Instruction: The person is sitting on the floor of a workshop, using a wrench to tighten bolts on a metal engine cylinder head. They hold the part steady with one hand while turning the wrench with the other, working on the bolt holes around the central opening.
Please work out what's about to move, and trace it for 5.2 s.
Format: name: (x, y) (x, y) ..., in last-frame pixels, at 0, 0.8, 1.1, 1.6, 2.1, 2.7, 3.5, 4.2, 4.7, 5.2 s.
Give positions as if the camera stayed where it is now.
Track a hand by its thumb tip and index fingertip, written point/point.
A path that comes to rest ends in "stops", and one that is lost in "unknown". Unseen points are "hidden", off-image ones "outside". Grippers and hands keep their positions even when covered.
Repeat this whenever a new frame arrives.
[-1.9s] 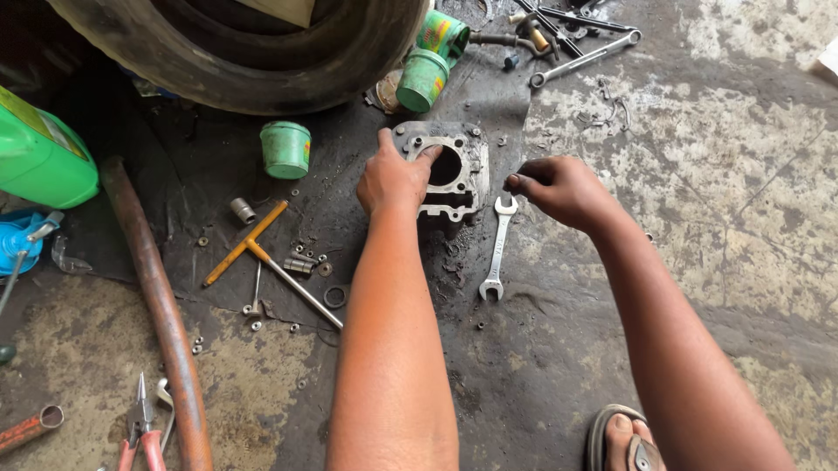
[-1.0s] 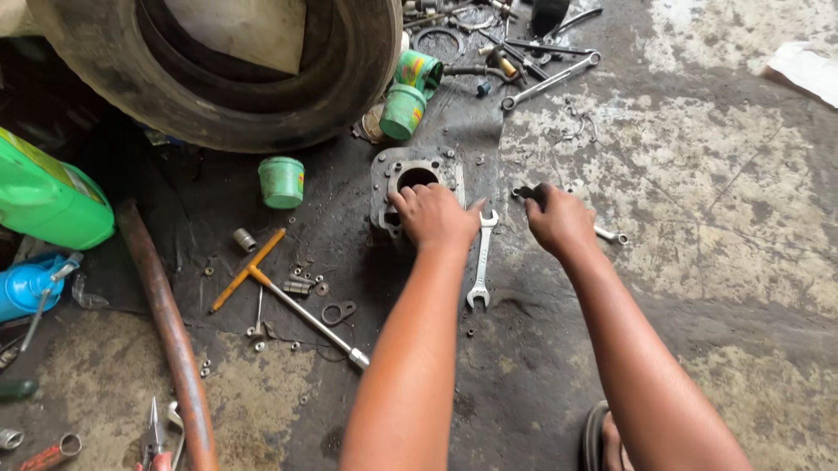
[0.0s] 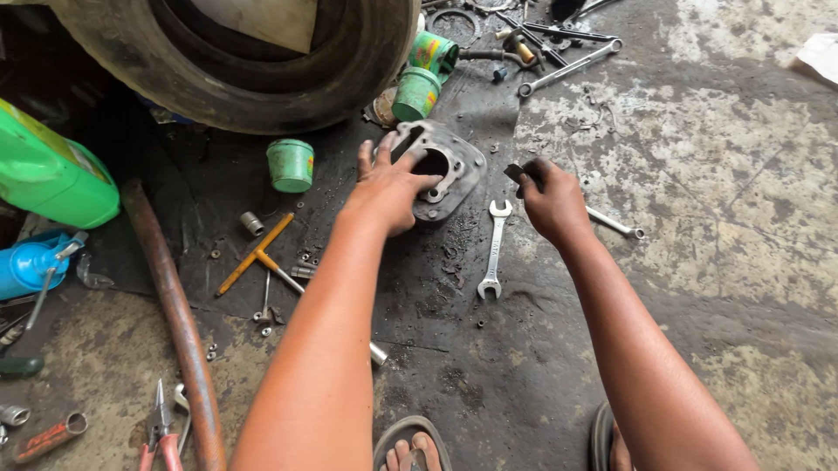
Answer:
gray metal engine cylinder block: (433, 170) (426, 185) (425, 189) stops
small dark scraper blade: (516, 173) (480, 227) (499, 189) (479, 195) (476, 168) (464, 184) (467, 189) (454, 219) (451, 218) (482, 248)
left hand: (397, 212)/(441, 182) (426, 169)/(380, 160) (419, 177)/(386, 176) (419, 181)/(382, 180) (417, 179)/(385, 177) (417, 179)/(385, 176) (417, 182)/(381, 180) (415, 179)/(381, 178) stops
right hand: (523, 175)/(522, 174) (489, 232)/(488, 226) (499, 186)/(497, 191) (475, 194)/(480, 200) (478, 167)/(479, 171) (464, 180)/(471, 186) (471, 187)/(466, 188) (457, 214)/(473, 230) (450, 213)/(462, 217) (479, 244)/(490, 254)

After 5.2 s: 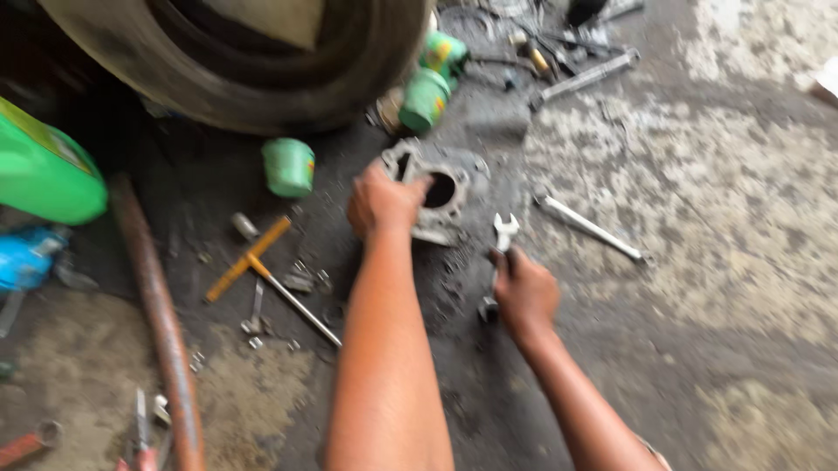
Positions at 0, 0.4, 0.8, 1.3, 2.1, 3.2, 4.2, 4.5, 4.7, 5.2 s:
gray metal engine cylinder block: (436, 191) (437, 193) (433, 189) (445, 188) (440, 189) (442, 191) (449, 196) (452, 188) stops
small dark scraper blade: (496, 256) (482, 205) (478, 206) (494, 212) (486, 209) (487, 215) (489, 215) (492, 212) (492, 211) (514, 214)
left hand: (432, 180)/(395, 172) (433, 182)/(399, 175) (429, 177)/(392, 177) (437, 175)/(398, 177) (433, 178)/(395, 183) (434, 177)/(399, 179) (442, 186)/(388, 166) (461, 187)/(433, 179) (459, 189)/(444, 202) (442, 192)/(389, 162)
right hand: (494, 253)/(504, 263) (487, 209)/(491, 211) (483, 203)/(493, 212) (497, 212)/(510, 217) (486, 204)/(499, 210) (489, 211)/(503, 222) (491, 211)/(503, 222) (494, 207)/(503, 215) (494, 208)/(504, 215) (515, 214)/(527, 224)

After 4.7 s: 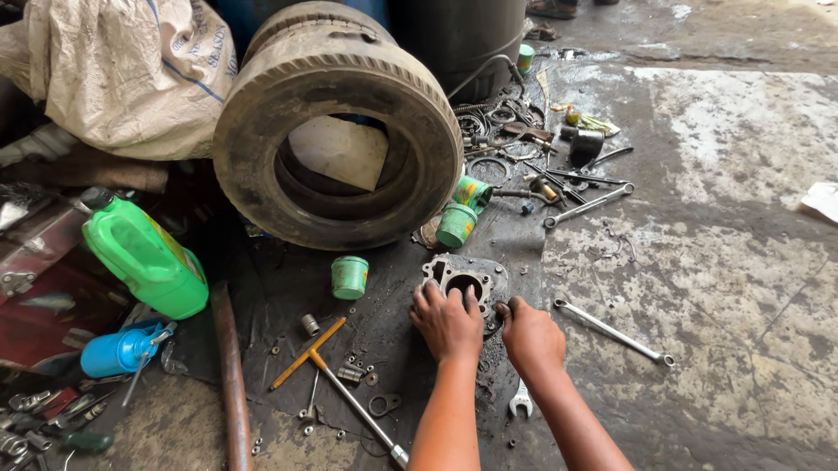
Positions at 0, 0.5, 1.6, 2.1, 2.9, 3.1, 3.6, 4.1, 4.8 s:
small dark scraper blade: (501, 309) (523, 312) (480, 320) (490, 313) (501, 307) (489, 317) (489, 316) (493, 311) (468, 319)
left hand: (471, 290)/(459, 302) (458, 293)/(413, 271) (444, 284)/(407, 268) (442, 286)/(405, 268) (445, 285)/(408, 270) (445, 284)/(407, 268) (450, 286)/(412, 270) (446, 288)/(407, 270) (439, 286)/(402, 268)
right hand: (502, 306)/(512, 312) (523, 312)/(535, 320) (481, 321)/(494, 327) (490, 311)/(502, 318) (499, 304)/(511, 312) (486, 316)/(498, 322) (500, 319)/(501, 321) (497, 312)/(507, 320) (478, 322)/(476, 321)

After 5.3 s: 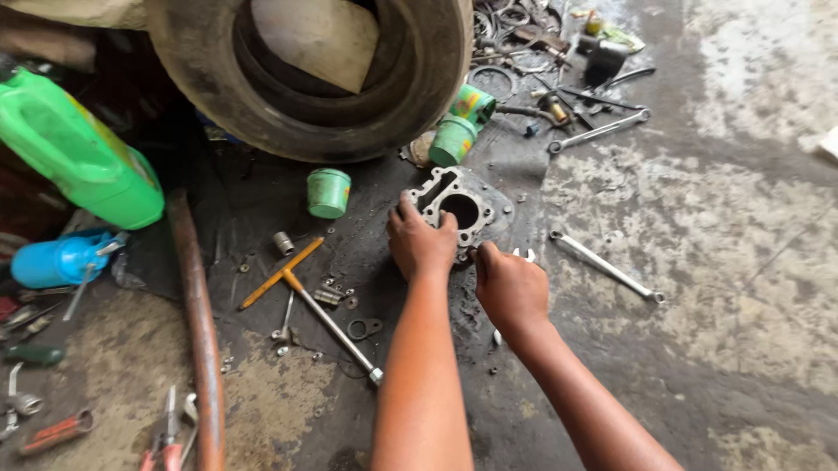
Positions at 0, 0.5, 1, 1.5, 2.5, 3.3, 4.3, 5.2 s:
small dark scraper blade: (473, 253) (496, 244) (494, 241) (490, 263) (489, 246) (474, 252) (487, 251) (490, 251)
right hand: (478, 256)/(489, 264) (496, 245)/(507, 253) (493, 242)/(508, 253) (491, 264)/(503, 272) (487, 242)/(498, 254) (474, 249)/(488, 259) (487, 250)/(494, 257) (490, 249)/(504, 264)

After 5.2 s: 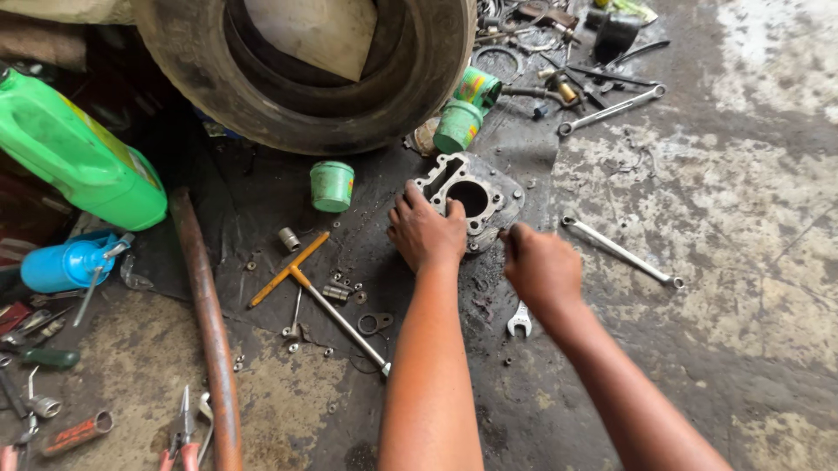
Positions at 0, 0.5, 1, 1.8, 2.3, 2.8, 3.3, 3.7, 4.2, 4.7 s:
gray metal engine cylinder block: (466, 200) (466, 201) (468, 204) (469, 217) (441, 212) (460, 223) (473, 210) (484, 215) (479, 223) (470, 215)
small dark scraper blade: (503, 235) (508, 242) (504, 232) (504, 229) (490, 214) (495, 233) (500, 237) (513, 237) (509, 243) (506, 236)
left hand: (450, 201)/(407, 182) (449, 201)/(408, 182) (450, 205)/(409, 185) (459, 222)/(406, 211) (432, 230)/(395, 229) (451, 215)/(385, 219) (486, 214)/(399, 191) (524, 265)/(486, 217) (512, 276)/(484, 227) (509, 261)/(477, 231)
right hand: (502, 234)/(517, 249) (508, 244)/(521, 256) (504, 228)/(516, 240) (520, 236)/(524, 235) (498, 223)/(511, 224) (504, 233)/(515, 235) (519, 245)/(513, 241) (534, 246)/(534, 242) (518, 242)/(529, 250) (510, 237)/(524, 246)

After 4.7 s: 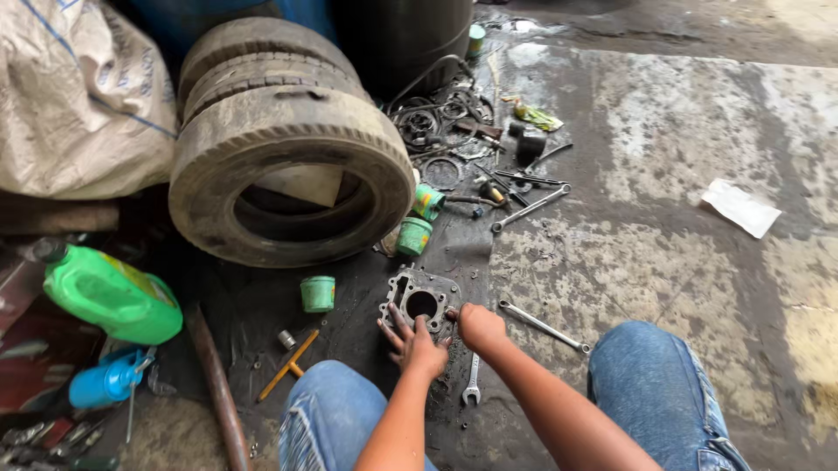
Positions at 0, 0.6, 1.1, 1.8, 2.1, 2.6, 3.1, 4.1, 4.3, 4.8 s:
gray metal engine cylinder block: (420, 306) (421, 302) (420, 305) (432, 317) (432, 294) (424, 313) stops
small dark scraper blade: (452, 314) (453, 318) (447, 333) (475, 325) (470, 312) (461, 305) (466, 312) (467, 332) stops
left hand: (450, 342)/(426, 317) (453, 339)/(419, 311) (451, 341)/(418, 315) (465, 348)/(460, 313) (453, 314)/(447, 291) (435, 338)/(434, 319) (445, 355)/(431, 321) (459, 355)/(429, 325) stops
right hand: (454, 316)/(466, 321) (456, 322)/(458, 321) (469, 343)/(461, 335) (488, 325)/(487, 320) (480, 321)/(484, 317) (464, 306)/(472, 310) (467, 315)/(479, 319) (476, 335)/(477, 335) stops

